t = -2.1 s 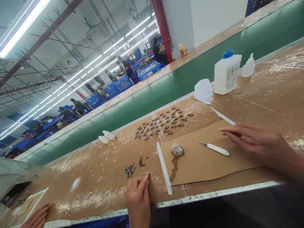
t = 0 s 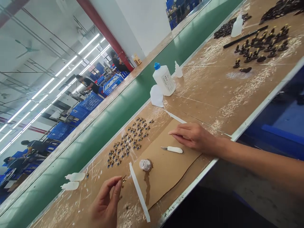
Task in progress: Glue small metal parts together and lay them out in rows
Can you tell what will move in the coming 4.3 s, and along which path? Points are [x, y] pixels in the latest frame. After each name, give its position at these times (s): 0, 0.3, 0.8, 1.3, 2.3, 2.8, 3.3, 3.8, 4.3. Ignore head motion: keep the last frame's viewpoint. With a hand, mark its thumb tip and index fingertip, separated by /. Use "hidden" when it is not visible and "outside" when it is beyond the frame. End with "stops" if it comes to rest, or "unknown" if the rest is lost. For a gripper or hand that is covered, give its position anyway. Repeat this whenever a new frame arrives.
small metal part: [124, 178] [135, 165] [141, 162] [141, 162] [125, 209] [126, 208] stops
left hand: [120, 184]/[119, 179] [134, 169]/[134, 167] [139, 165]/[139, 163] [140, 164]/[140, 162] [119, 212]/[117, 213] [124, 212]/[122, 213] unknown

